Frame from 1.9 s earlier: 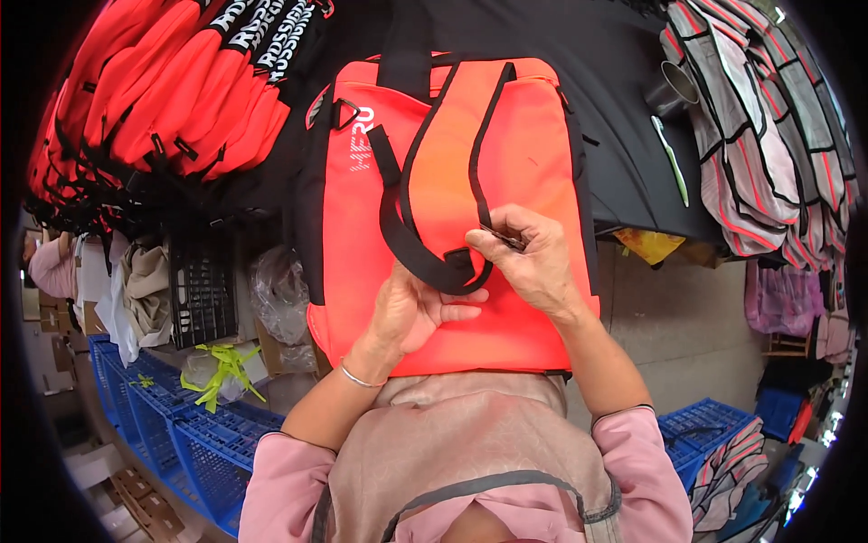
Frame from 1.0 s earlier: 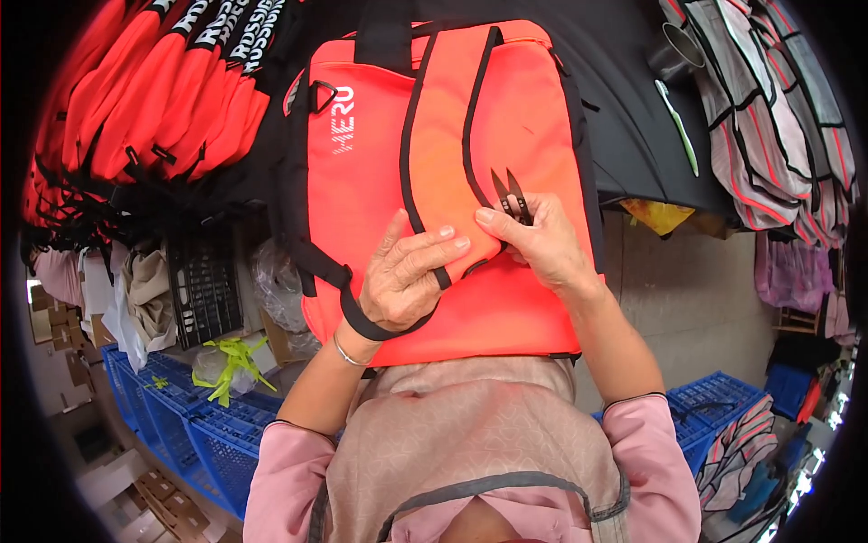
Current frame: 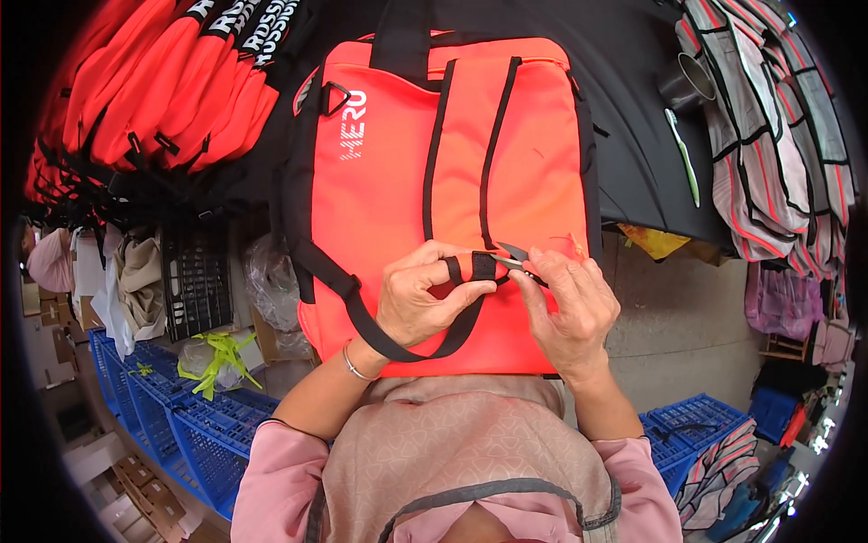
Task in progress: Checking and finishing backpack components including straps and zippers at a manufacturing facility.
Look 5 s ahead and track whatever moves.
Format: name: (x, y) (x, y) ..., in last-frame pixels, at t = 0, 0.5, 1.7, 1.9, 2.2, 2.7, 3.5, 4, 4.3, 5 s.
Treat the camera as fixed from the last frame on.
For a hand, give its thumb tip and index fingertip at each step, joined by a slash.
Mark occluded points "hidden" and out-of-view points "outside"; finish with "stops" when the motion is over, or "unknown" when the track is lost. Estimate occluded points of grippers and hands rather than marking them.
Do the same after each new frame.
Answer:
black thread snips: (522, 262) (519, 263) (524, 246) (544, 262) (532, 269) (530, 271) (527, 274) (526, 275) (527, 275) (516, 247)
right hand: (519, 275)/(537, 252) (518, 276)/(535, 254) (525, 256)/(524, 248) (529, 265)/(541, 252) (521, 279)/(539, 265) (520, 279)/(539, 265) (515, 284)/(531, 271) (513, 282)/(531, 271) (514, 281)/(527, 270) (521, 255)/(525, 249)

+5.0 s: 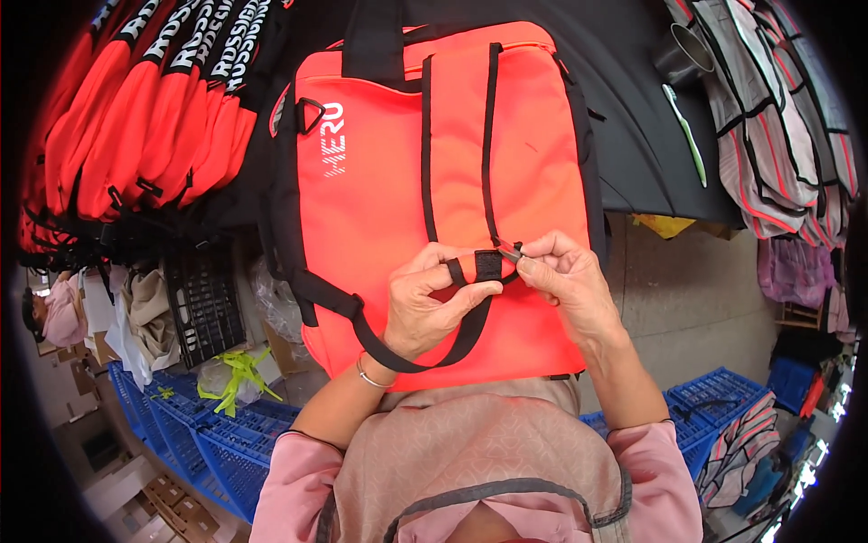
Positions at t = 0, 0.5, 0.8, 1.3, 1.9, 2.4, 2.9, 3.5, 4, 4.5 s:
black thread snips: (515, 252) (546, 235) (536, 262) (526, 261) (581, 275) (572, 299) (567, 296) (594, 286) (535, 282) (540, 264)
left hand: (495, 290)/(491, 264) (486, 284)/(484, 266) (490, 287)/(490, 265) (490, 288)/(492, 267) (491, 293)/(493, 291) (497, 297)/(512, 292) (499, 297)/(512, 294) (499, 290)/(502, 290) (502, 299)/(494, 297) (505, 286)/(506, 265)
right hand: (521, 260)/(525, 253) (544, 249)/(552, 233) (523, 276)/(545, 261) (520, 270)/(541, 262) (570, 282)/(586, 278) (562, 303)/(577, 299) (554, 300)/(580, 300) (560, 285)/(575, 256) (540, 285)/(535, 265) (531, 277)/(551, 259)

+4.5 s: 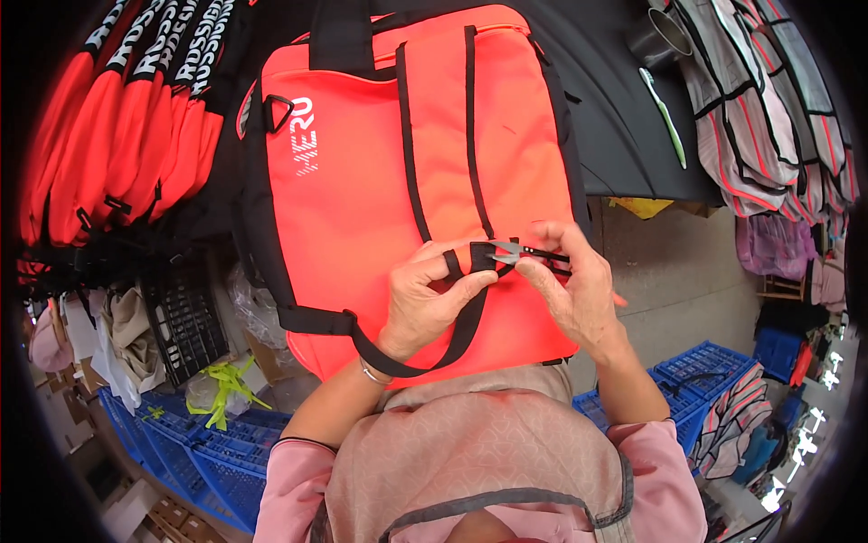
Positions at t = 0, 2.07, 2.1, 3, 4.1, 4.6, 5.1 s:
black thread snips: (525, 254) (545, 283) (545, 283) (527, 315) (545, 236) (504, 307) (494, 295)
left hand: (490, 279)/(490, 257) (480, 286)/(493, 288) (480, 286)/(492, 288) (452, 247)/(477, 247) (474, 265)/(477, 274) (483, 269)/(482, 292) (489, 272)/(489, 290)
right hand: (517, 267)/(536, 248) (537, 283)/(564, 292) (539, 282)/(564, 290) (511, 295)/(516, 277) (510, 229)/(523, 221) (505, 285)/(514, 278) (502, 285)/(513, 278)

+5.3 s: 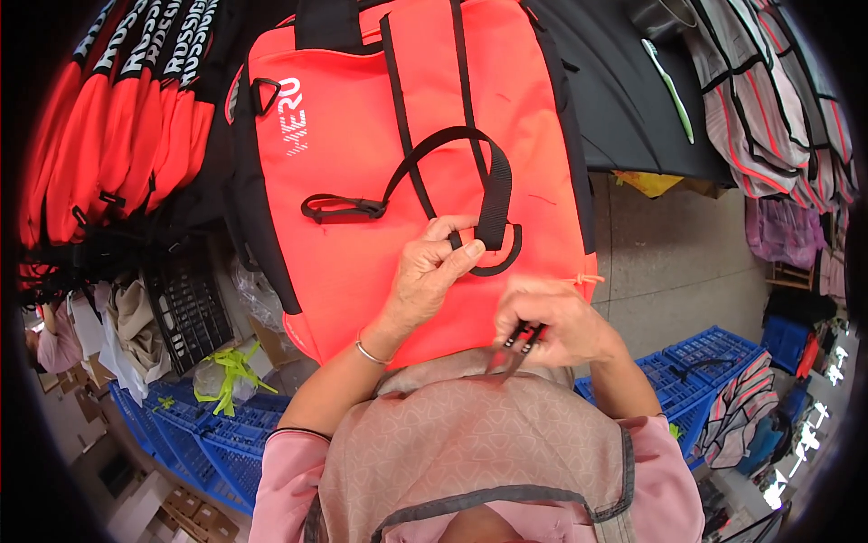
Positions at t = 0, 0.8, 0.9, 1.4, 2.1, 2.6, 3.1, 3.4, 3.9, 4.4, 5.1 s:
neon orange HERO backpack: (418, 176) (419, 182) (418, 182) (419, 183) (424, 176) (420, 173) (421, 163) (397, 153) (413, 159) (409, 152) (406, 150)
black thread snips: (515, 346) (498, 304) (501, 306) (551, 296) (525, 269) (558, 321) (572, 77) outside (460, 32) outside outside
left hand: (476, 250)/(470, 274) (479, 248)/(478, 267) (479, 249)/(475, 271) (480, 225)/(475, 258) (464, 216)/(487, 228) (253, 208)/(332, 240) (552, 306)/(561, 240) (557, 303)/(568, 243) (346, 94)/(339, 73) (342, 92)/(333, 82) (298, 56)/(299, 46)
right hand: (503, 354)/(511, 335) (511, 279)/(507, 266) (513, 278)/(511, 268) (530, 294)/(523, 286) (499, 272)/(501, 232) (538, 334)/(540, 321) (540, 73)/(533, 79) outside (436, 36)/(447, 46) outside/(416, 20) outside

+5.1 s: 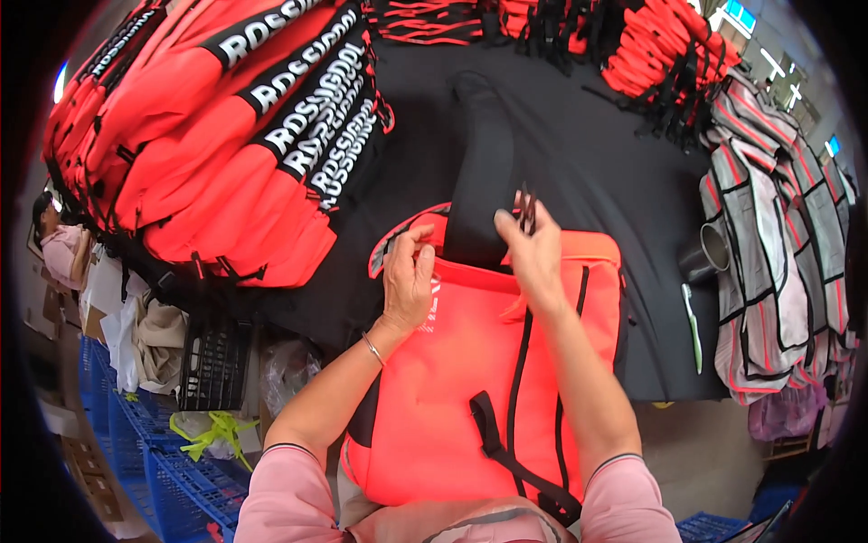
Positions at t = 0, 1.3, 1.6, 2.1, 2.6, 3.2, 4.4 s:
neon orange HERO backpack: (486, 360) (501, 383) (498, 386) (499, 383) (498, 379) (494, 397) (486, 390)
black thread snips: (525, 212) (536, 362) (552, 401) (546, 419) (546, 418) (583, 422) (523, 462)
left hand: (429, 246)/(429, 232) (506, 430)/(511, 407) (507, 422)/(508, 403) (514, 426)/(518, 405) (513, 425)/(519, 403) (417, 449)/(445, 435) (469, 431)/(466, 450)
right hand: (499, 213)/(511, 197) (505, 378)/(498, 376) (563, 406)/(555, 401) (544, 424)/(553, 417) (544, 421)/(548, 417) (565, 422)/(573, 403) (509, 471)/(528, 453)

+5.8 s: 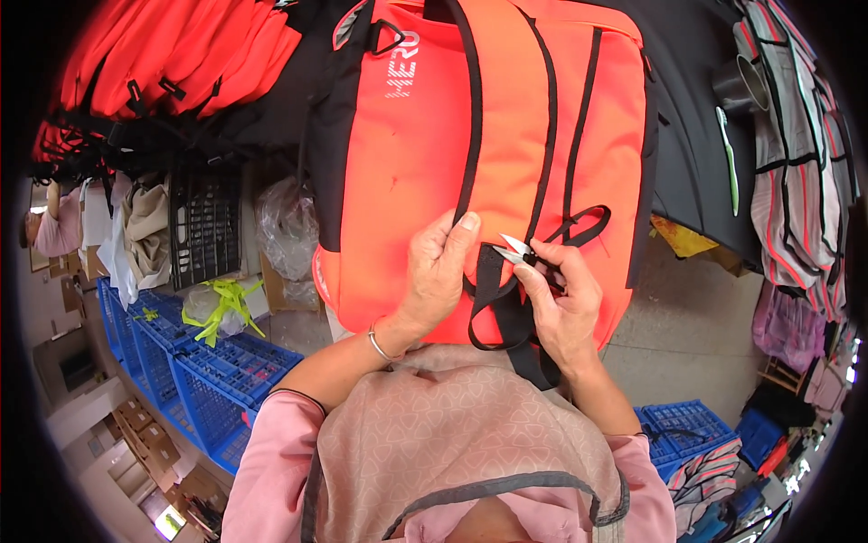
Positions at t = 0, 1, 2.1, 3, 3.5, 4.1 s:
neon orange HERO backpack: (488, 166) (488, 167) (487, 175) (497, 176) (508, 170) (529, 170)
black thread snips: (528, 258) (518, 261) (478, 291) (624, 237) (666, 316) (574, 168)
left hand: (470, 212)/(471, 245) (471, 217)/(463, 246) (476, 229)/(464, 260) (437, 258)/(488, 249) (499, 237)/(485, 219) (541, 252)/(549, 216)
right hand: (514, 272)/(532, 249) (517, 276)/(537, 258) (502, 290)/(490, 276) (611, 230)/(613, 214) (628, 316)/(623, 310) (546, 176)/(541, 184)

